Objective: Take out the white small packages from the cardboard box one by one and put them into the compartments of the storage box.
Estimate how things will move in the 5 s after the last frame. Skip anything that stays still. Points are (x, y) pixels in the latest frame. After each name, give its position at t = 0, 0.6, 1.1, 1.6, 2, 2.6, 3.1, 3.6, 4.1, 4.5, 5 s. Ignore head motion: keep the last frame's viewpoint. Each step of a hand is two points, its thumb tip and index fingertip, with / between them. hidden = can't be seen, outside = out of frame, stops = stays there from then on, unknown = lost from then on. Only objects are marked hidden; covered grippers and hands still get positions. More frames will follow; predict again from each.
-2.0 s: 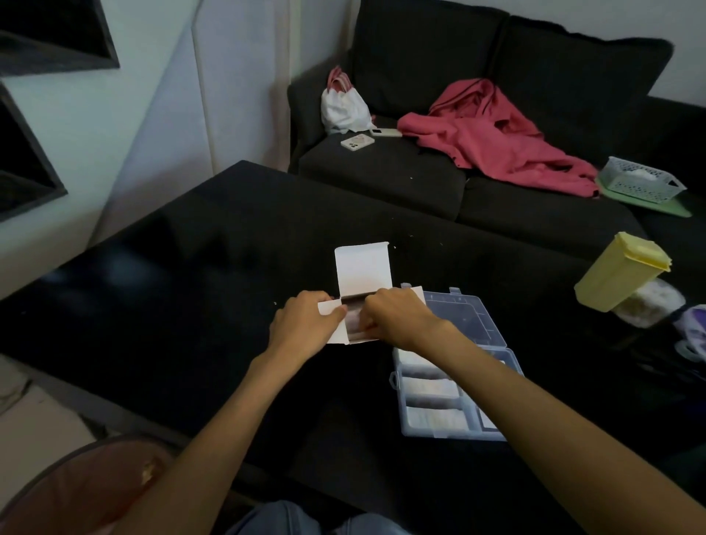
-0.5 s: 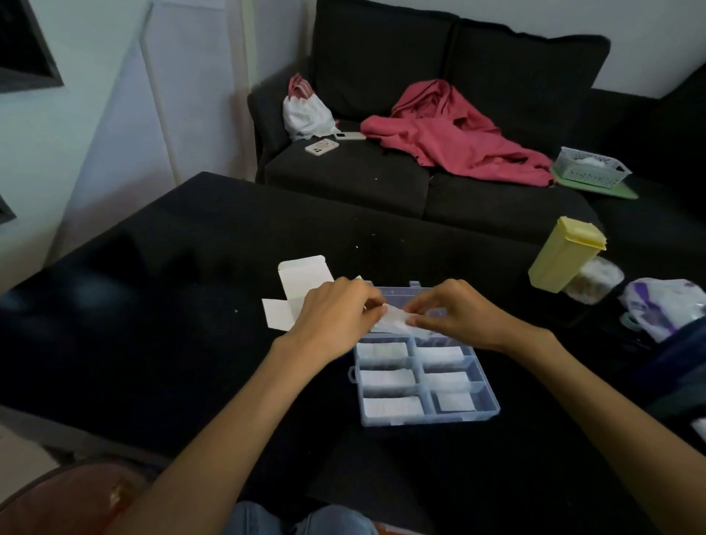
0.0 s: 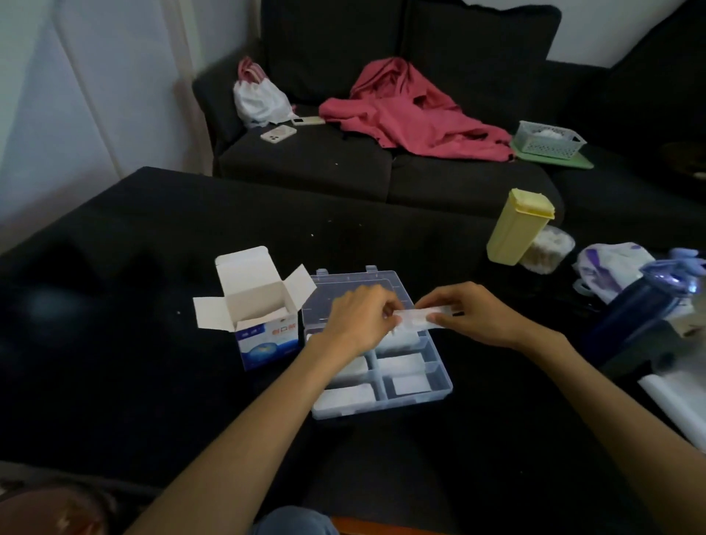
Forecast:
white and blue cardboard box: (261, 318) (261, 318) (261, 318) (261, 318) (261, 318) (260, 322) (240, 309) (243, 300) (242, 297) (247, 300) (252, 301)
stack of small white packets: (417, 319) (401, 358) (404, 363) (398, 362) stops
left hand: (400, 316)/(404, 305) (387, 345)/(394, 336) (380, 353)/(386, 346) (365, 334)/(378, 323) (224, 296)/(190, 270) (233, 322)/(232, 298) (208, 306)/(205, 293) (205, 290)/(210, 287) (203, 290)/(210, 287) (207, 290)/(212, 287) (213, 293)/(217, 290)
right hand: (427, 314)/(414, 304) (413, 348)/(399, 345) (402, 342)/(404, 339) (408, 333)/(408, 331) (281, 289)/(272, 282) (274, 335)/(264, 324) (258, 337)/(247, 320) (243, 329)/(227, 295) (240, 304)/(239, 297) (234, 306)/(236, 302) (243, 307)/(242, 305)

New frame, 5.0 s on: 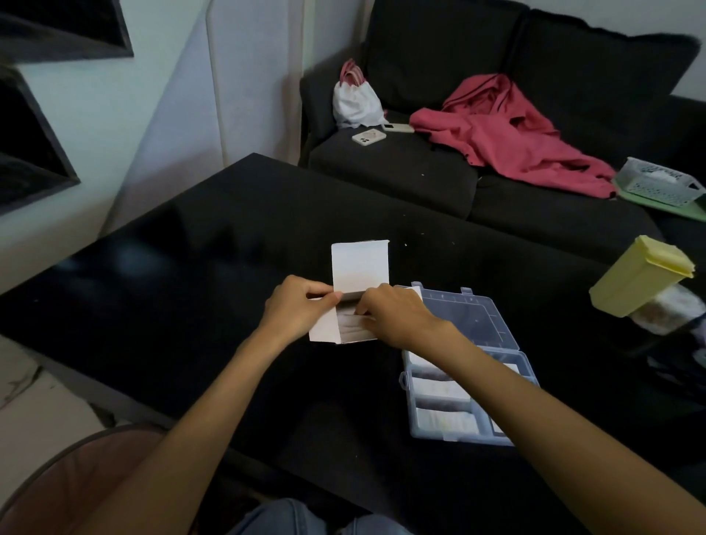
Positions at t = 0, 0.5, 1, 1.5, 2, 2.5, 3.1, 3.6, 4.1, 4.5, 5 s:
stack of small white packets: hidden (356, 291) (375, 267) (448, 295) (485, 326) (478, 341) (513, 384) (510, 398) stops
left hand: (340, 291)/(339, 289) (329, 279)/(328, 281) (328, 249)/(318, 233) (424, 286)/(414, 282) (472, 321)/(467, 325) (471, 336)/(447, 302) (492, 376)/(491, 365) (497, 382)/(507, 372) (490, 378)/(501, 371) (421, 342)/(426, 335) (363, 363)/(354, 350)
right hand: (361, 310)/(356, 307) (371, 285)/(367, 272) (387, 263)/(378, 255) (461, 293)/(451, 291) (482, 329)/(473, 329) (479, 353)/(466, 337) (519, 380)/(505, 371) (511, 384)/(501, 372) (511, 382)/(510, 374) (486, 357)/(486, 351) (382, 391)/(387, 358)

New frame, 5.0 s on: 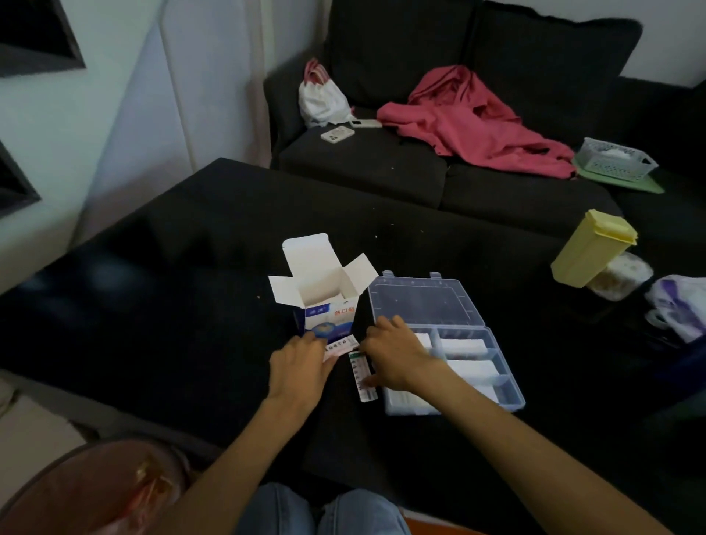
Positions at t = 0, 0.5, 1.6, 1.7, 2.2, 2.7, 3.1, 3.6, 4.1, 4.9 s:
white and blue cardboard box: (323, 299) (323, 299) (323, 299) (323, 299) (323, 299) (323, 299) (323, 299) (327, 303) (337, 300) (340, 299)
white packet with green print: (363, 376) (363, 381) (466, 368) (466, 370) (474, 368) stops
white packet with green print: (341, 346) (332, 355) (448, 336) (455, 337) (477, 343) (468, 344) stops
left hand: (337, 351)/(328, 340) (321, 356)/(322, 348) (429, 334)/(437, 326) (437, 335)/(443, 327) (465, 341)/(473, 329) (449, 344)/(463, 334) (354, 276)/(360, 257) (307, 293)/(286, 280) (323, 297)/(312, 297) (323, 300)/(313, 301)
right hand: (357, 375)/(360, 344) (358, 365)/(357, 345) (468, 362)/(454, 350) (474, 367)/(456, 355) (482, 337)/(485, 322) (481, 340)/(464, 334) (444, 286)/(429, 276) (341, 299)/(333, 294) (347, 324)/(327, 306) (337, 323)/(338, 310)

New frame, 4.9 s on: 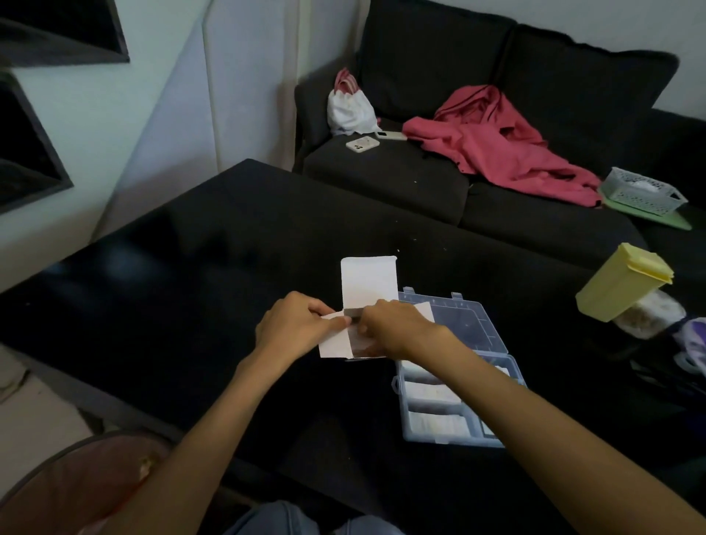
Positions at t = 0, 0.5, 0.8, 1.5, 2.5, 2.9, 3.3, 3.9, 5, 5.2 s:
white and blue cardboard box: (366, 314) (364, 325) (361, 333) (367, 329) stops
stack of small white packets: hidden (355, 338) (360, 324) (456, 336) (448, 368) (449, 369) (451, 371) (477, 372) (470, 349) (484, 347)
left hand: (349, 314)/(338, 314) (344, 308)/(336, 306) (340, 303)/(329, 305) (451, 319)/(430, 311) (438, 348)/(436, 343) (439, 348)/(438, 344) (443, 350)/(440, 344) (463, 359)/(463, 349) (456, 335)/(459, 326) (474, 337)/(477, 329)
right hand: (360, 338)/(361, 324) (368, 339)/(357, 330) (369, 316)/(359, 308) (458, 330)/(445, 330) (501, 365)/(493, 355) (486, 368)/(478, 362) (489, 347)/(476, 346) (483, 367)/(472, 371) (492, 337)/(476, 332) (480, 370)/(485, 342)

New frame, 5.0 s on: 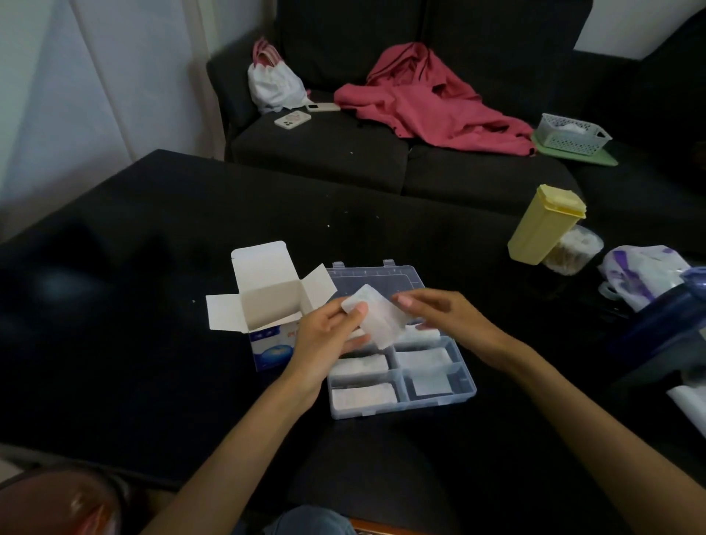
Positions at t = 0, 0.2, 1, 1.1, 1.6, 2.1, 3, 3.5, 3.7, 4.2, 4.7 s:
white and blue cardboard box: (272, 315) (272, 315) (272, 315) (272, 315) (272, 315) (272, 315) (272, 315) (272, 315) (272, 315) (273, 318) (274, 334)
stack of small white packets: (377, 315) (392, 311) (420, 313) (419, 318) (416, 333) (417, 332) (415, 333) (419, 332) (410, 334) stops
left hand: (363, 303)/(367, 294) (381, 303)/(384, 294) (410, 309)/(409, 299) (410, 311)/(406, 303) (401, 317)/(397, 316) (401, 311)/(391, 309) (400, 314)/(386, 312) (399, 317)/(396, 317) (375, 286)/(378, 282) (248, 317)/(228, 279) (245, 344)/(247, 315)
right hand: (399, 299)/(389, 296) (394, 334)/(398, 305) (437, 304)/(431, 298) (435, 310)/(430, 305) (426, 314)/(431, 310) (429, 318)/(441, 313) (421, 320)/(436, 319) (435, 318)/(445, 320) (443, 306)/(444, 304) (283, 294)/(272, 289) (298, 345)/(281, 330)

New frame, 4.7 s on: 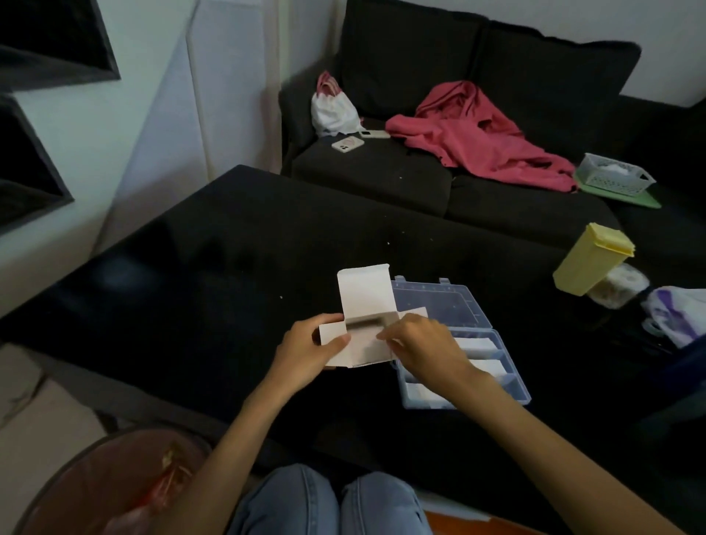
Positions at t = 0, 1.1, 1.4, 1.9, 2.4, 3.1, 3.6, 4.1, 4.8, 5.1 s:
stack of small white packets: hidden hidden hidden (375, 300) (375, 275) (443, 323) (436, 334) (427, 347) (432, 351) (436, 352)
white packet with red and green print: hidden hidden hidden hidden hidden (480, 323) (507, 324) (497, 389) (492, 390) (485, 390)
left hand: (347, 334)/(345, 311) (345, 328)/(341, 306) (344, 325)/(341, 304) (340, 306)/(335, 288) (349, 260)/(340, 249) (456, 311)/(442, 300) (441, 327)/(445, 330) (430, 336)/(438, 333) (438, 338)/(447, 335) (439, 341)/(450, 340)
right hand: (387, 340)/(371, 327) (365, 342)/(358, 328) (372, 327)/(362, 313) (385, 295)/(380, 294) (389, 277)/(379, 273) (455, 319)/(450, 325) (499, 331)/(492, 317) (502, 386)/(492, 377) (504, 387)/(480, 377) (476, 382)/(465, 374)

